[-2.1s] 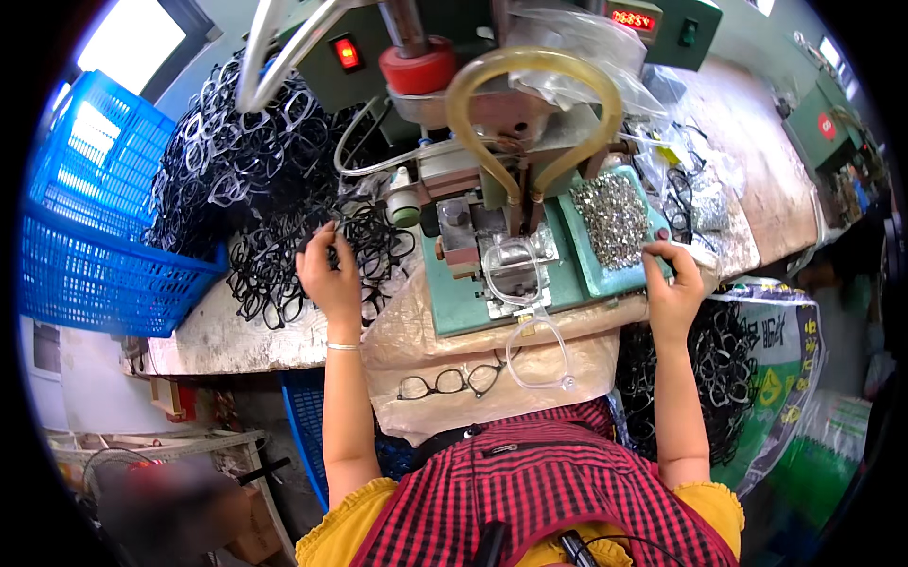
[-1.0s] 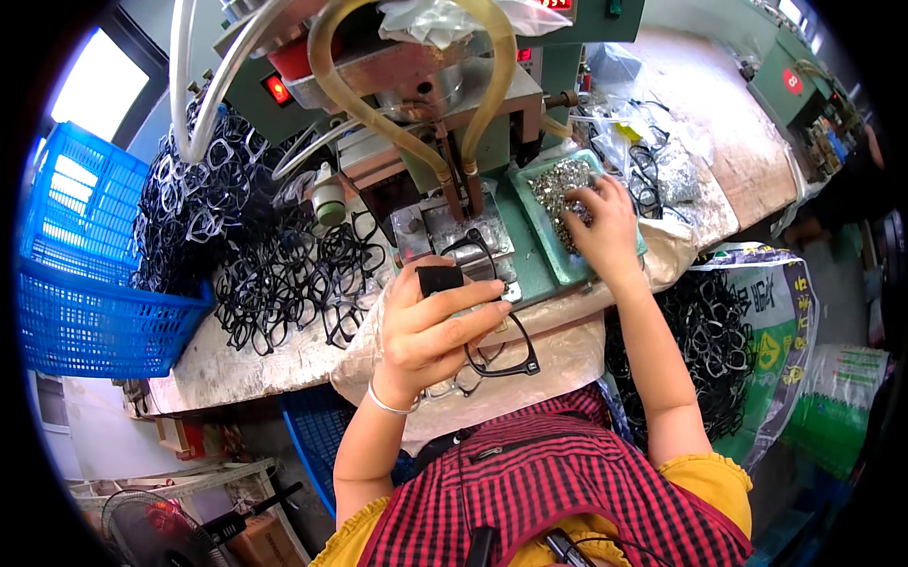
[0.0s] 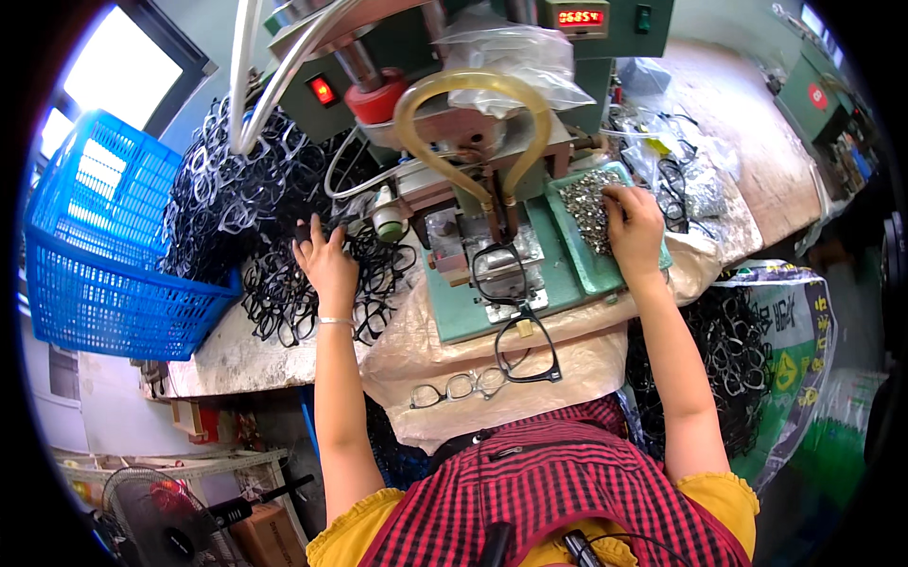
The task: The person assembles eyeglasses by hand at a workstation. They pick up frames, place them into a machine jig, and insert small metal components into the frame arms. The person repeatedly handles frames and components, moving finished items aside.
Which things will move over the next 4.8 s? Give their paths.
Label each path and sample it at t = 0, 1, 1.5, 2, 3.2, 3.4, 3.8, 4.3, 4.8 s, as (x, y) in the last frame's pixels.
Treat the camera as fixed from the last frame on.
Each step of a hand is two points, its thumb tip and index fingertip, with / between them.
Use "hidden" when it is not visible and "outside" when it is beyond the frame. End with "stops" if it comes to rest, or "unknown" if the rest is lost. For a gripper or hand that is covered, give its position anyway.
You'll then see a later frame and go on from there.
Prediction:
black eyeglass frame: hidden (365, 291) (327, 322) (327, 241) (515, 320) stops
left hand: (338, 254)/(341, 235) (310, 274)/(347, 259) (284, 311)/(333, 271) (300, 224)/(337, 203) (485, 456)/(522, 434) (500, 461)/(534, 438) (480, 458)/(510, 427) (362, 260)/(365, 244) (428, 307)/(443, 299)
right hand: (612, 199)/(610, 193) (537, 217)/(534, 208) (556, 218)/(558, 207) (516, 243)/(533, 186) (598, 214)/(597, 203) (586, 213)/(585, 203) (610, 230)/(611, 218) (529, 232)/(543, 198) (528, 252)/(531, 207)

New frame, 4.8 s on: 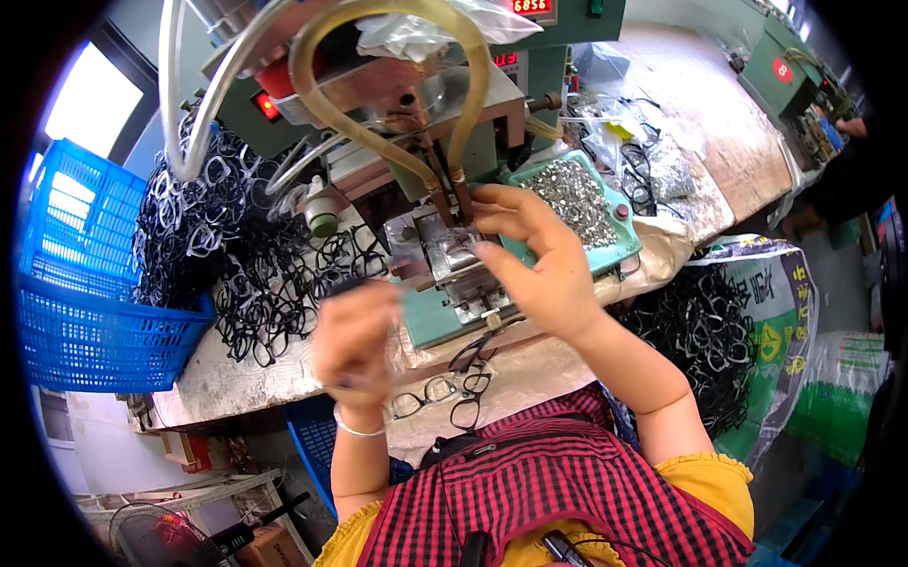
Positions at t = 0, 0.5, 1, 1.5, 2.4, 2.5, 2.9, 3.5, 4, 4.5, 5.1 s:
black eyeglass frame: (355, 333) (501, 299) (499, 306) (499, 306) (499, 306) (499, 306) hidden hidden hidden hidden hidden
black eyeglass frame: hidden hidden hidden hidden (309, 313) (345, 320) (478, 306) stops
black eyeglass frame: hidden hidden hidden hidden hidden hidden hidden hidden hidden (334, 302) (275, 261)
left hand: (386, 320)/(399, 310) (486, 323)/(503, 306) (257, 322)/(252, 316) (285, 276)/(278, 268) (339, 281)/(341, 272) (379, 293)/(379, 283) (489, 326)/(491, 308) (262, 328)/(256, 318) (300, 276)/(298, 282) (306, 283)/(312, 280) (296, 272)/(300, 239)
right hand: (481, 251)/(480, 205) (572, 212)/(575, 205) (572, 191)/(570, 181) (613, 227)/(615, 216) (475, 239)/(475, 196) (486, 239)/(483, 199) (554, 219)/(555, 202) (592, 187)/(585, 180) (609, 228)/(609, 217) (541, 209)/(536, 198) (472, 244)/(473, 197)

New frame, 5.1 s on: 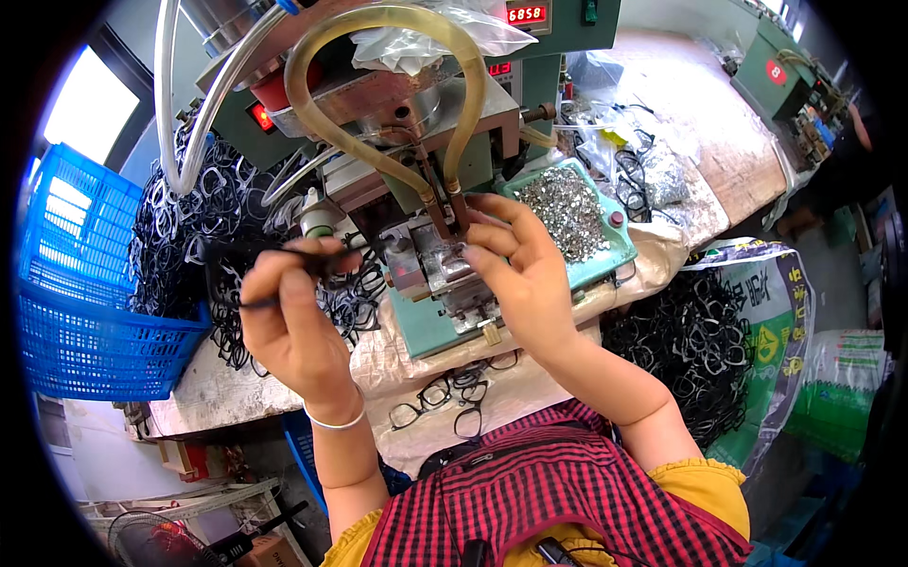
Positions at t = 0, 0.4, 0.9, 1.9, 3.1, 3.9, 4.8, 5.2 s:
black eyeglass frame: (277, 269) (483, 321) (479, 324) (479, 324) (479, 324) (479, 324) hidden hidden
black eyeglass frame: hidden hidden hidden hidden hidden hidden (254, 336) (236, 270)
black eyeglass frame: hidden hidden hidden hidden hidden hidden (354, 301) (362, 232)
left hand: (298, 281)/(302, 248) (486, 335)/(493, 321) (356, 366)/(348, 353) (294, 265)/(301, 263) (483, 331)/(491, 321) (333, 299)/(330, 290) (254, 300)/(274, 279) (255, 268)/(290, 252)
right hand: (473, 255)/(475, 207) (570, 224)/(573, 215) (572, 220)/(571, 210) (512, 237)/(509, 218) (547, 228)/(547, 219) (569, 212)/(567, 203) (472, 243)/(482, 198) (468, 251)/(475, 200)

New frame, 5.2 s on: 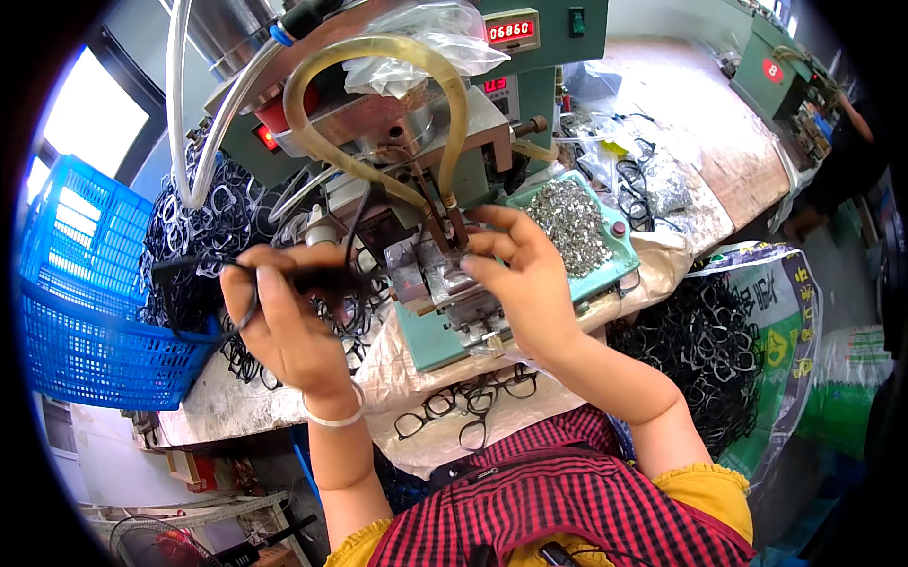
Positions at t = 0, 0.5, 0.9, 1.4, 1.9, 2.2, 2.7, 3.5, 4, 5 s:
black eyeglass frame: (241, 283) (469, 328) (477, 336) (477, 336) (477, 336) (477, 336) hidden hidden hidden hidden
black eyeglass frame: (360, 248) (522, 361) hidden hidden hidden hidden hidden hidden hidden hidden
black eyeglass frame: hidden hidden hidden hidden hidden (342, 329) (477, 392) (474, 343) stops
left hand: (260, 282)/(293, 267) (477, 312)/(499, 329) (497, 357)/(506, 346) (206, 352)/(221, 351) (243, 313)/(255, 322) (308, 306)/(329, 321) (465, 323)/(489, 347) (389, 382)/(395, 379) (329, 315)/(329, 309) (277, 335)/(328, 347)
right hand: (465, 265)/(471, 215) (568, 233)/(572, 222) (562, 229)/(561, 223) (570, 231)/(569, 222) (542, 251)/(537, 237) (480, 254)/(491, 211) (505, 257)/(500, 227) (585, 228)/(584, 221) (600, 248)/(602, 241) (465, 260)/(474, 213)

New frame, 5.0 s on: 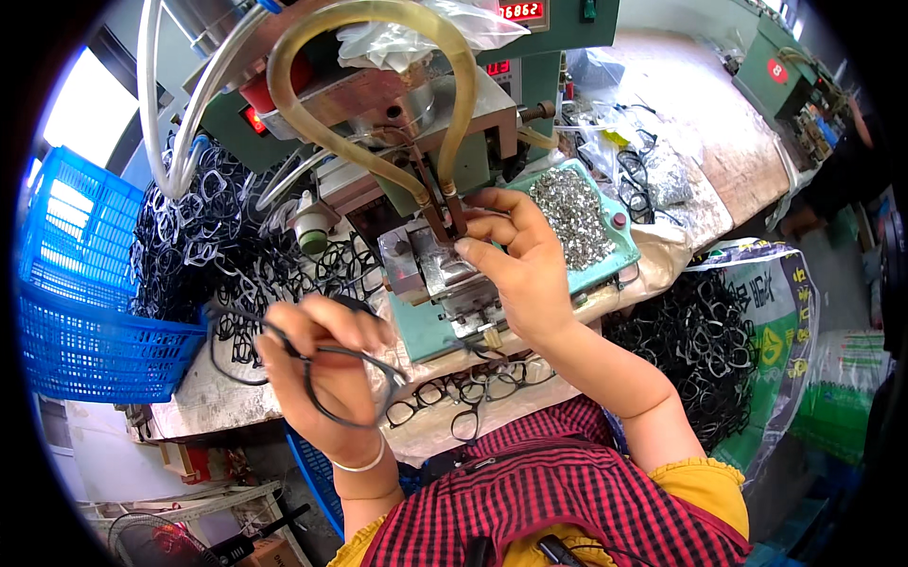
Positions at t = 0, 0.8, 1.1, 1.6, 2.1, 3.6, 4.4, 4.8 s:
black eyeglass frame: (302, 361) (475, 332) (479, 329) (479, 329) (479, 329) hidden hidden hidden
black eyeglass frame: hidden hidden hidden hidden (338, 308) (476, 329) stops
left hand: (267, 330)/(320, 342) (464, 351)/(507, 369) (301, 303)/(296, 295) (270, 291)/(280, 283) (315, 297)/(321, 294) (279, 278)/(277, 273) (310, 268)/(311, 276) (288, 307)/(294, 298)
right hand: (465, 250)/(475, 201) (578, 221)/(577, 212) (576, 224)/(574, 213) (625, 255)/(626, 245) (478, 242)/(489, 204) (568, 196)/(568, 189) (515, 235)/(511, 221) (466, 248)/(476, 196)

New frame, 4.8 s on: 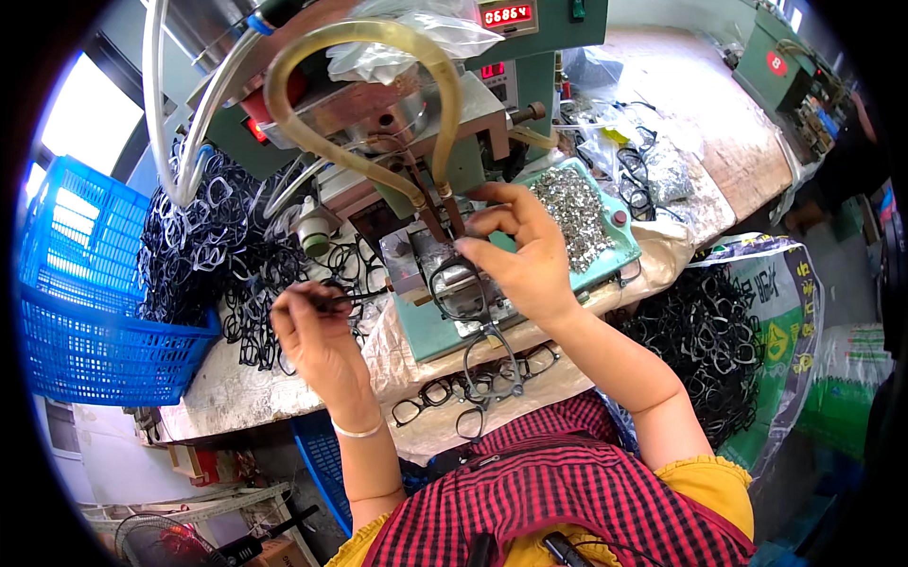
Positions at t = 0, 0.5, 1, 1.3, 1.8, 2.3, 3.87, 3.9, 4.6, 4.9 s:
black eyeglass frame: (324, 301) (476, 323) (474, 327) (474, 327) (474, 327) (474, 327) hidden hidden hidden hidden
black eyeglass frame: hidden hidden hidden hidden (316, 284) (349, 298) (472, 328) stops
left hand: (293, 308)/(298, 299) (488, 339)/(486, 323) (462, 377)/(455, 365) (267, 349)/(263, 333) (321, 283)/(312, 268) (328, 294)/(337, 282) (294, 340)/(288, 331) (298, 337)/(294, 329) (306, 291)/(308, 291) (294, 317)/(295, 303)
right hand: (464, 247)/(473, 197) (566, 230)/(567, 215) (559, 211)/(562, 202) (597, 210)/(593, 203) (608, 244)/(609, 233) (477, 244)/(486, 212) (561, 205)/(561, 196) (570, 210)/(570, 200) (483, 239)/(485, 213) (464, 248)/(474, 201)

